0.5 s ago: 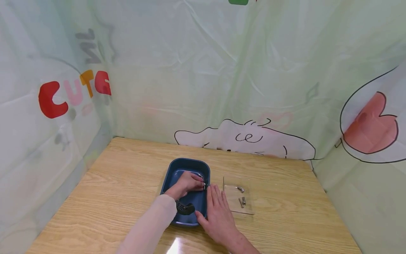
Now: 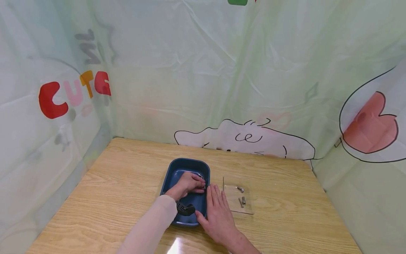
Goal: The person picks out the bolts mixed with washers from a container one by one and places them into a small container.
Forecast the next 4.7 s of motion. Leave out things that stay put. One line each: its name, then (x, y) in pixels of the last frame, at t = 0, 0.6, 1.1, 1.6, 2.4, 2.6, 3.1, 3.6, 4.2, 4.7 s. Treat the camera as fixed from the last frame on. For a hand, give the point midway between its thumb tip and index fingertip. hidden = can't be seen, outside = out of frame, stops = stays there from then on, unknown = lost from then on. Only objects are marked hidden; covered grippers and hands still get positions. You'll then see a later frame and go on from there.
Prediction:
silver bolt: (204, 186) (203, 184) (205, 180) (208, 176) (220, 178) (224, 180) (231, 183) (235, 185) (238, 189) hidden
left hand: (214, 182) (213, 180) (215, 175) (218, 171) (231, 173) (235, 174) (242, 177) (245, 180) (246, 181) (239, 176)

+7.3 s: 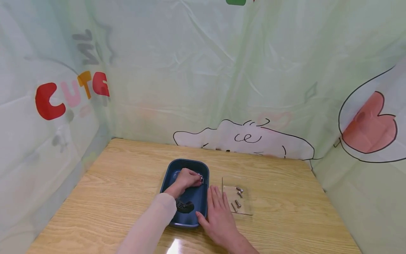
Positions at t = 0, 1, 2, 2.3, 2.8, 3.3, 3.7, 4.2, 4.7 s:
silver bolt: (202, 181) (205, 184) (205, 183) (207, 179) (211, 176) (220, 179) (226, 182) (232, 188) (238, 191)
left hand: (210, 177) (213, 181) (215, 179) (217, 175) (222, 172) (230, 174) (237, 177) (243, 182) (246, 185)
right hand: (211, 199) (211, 199) (213, 197) (219, 195) (227, 193) (236, 193) (242, 193) (249, 194) (251, 194)

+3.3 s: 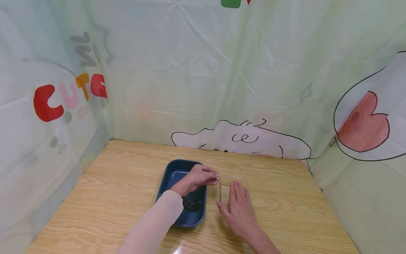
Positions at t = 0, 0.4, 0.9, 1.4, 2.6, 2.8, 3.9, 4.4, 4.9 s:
silver bolt: (217, 179) (223, 182) (230, 187) (235, 191) (238, 195) stops
left hand: (228, 174) (234, 177) (240, 182) (244, 184) (231, 175) (226, 173) (206, 171) (203, 174) (206, 175)
right hand: (234, 192) (239, 192) (246, 193) (248, 193) (245, 191) (242, 191) (218, 191) (210, 195) unknown

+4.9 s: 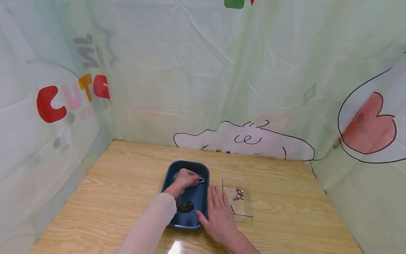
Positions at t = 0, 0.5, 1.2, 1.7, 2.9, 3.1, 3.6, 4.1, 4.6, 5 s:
silver bolt: (200, 179) (203, 181) (205, 184) (206, 179) (223, 177) (227, 180) (237, 184) (241, 190) (243, 205) (243, 205)
left hand: (208, 176) (212, 179) (215, 181) (216, 179) (233, 177) (238, 180) (248, 184) (251, 189) (249, 187) (244, 182)

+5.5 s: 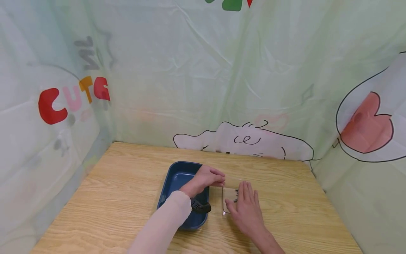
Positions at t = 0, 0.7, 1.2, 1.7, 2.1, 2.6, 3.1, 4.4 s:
silver bolt: (200, 180) (200, 180) (200, 180) (200, 180) (200, 180) (203, 180) (205, 181) (206, 185)
left hand: (234, 176) (217, 171) (207, 172) (205, 175) (207, 176) (210, 177) (213, 179) (216, 180)
right hand: (243, 191) (231, 190) (220, 194) (214, 198) unknown

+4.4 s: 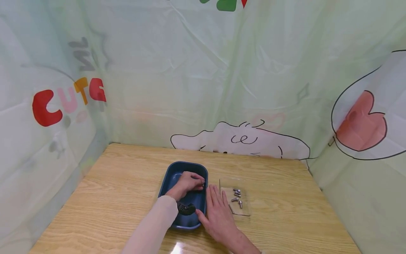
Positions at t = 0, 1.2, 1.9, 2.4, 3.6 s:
silver bolt: (204, 185) (213, 178) (226, 183) (230, 187) (231, 192)
left hand: (213, 180) (223, 173) (236, 178) (240, 181) (242, 185)
right hand: (211, 197) (232, 192) (244, 192) (250, 192) (250, 194)

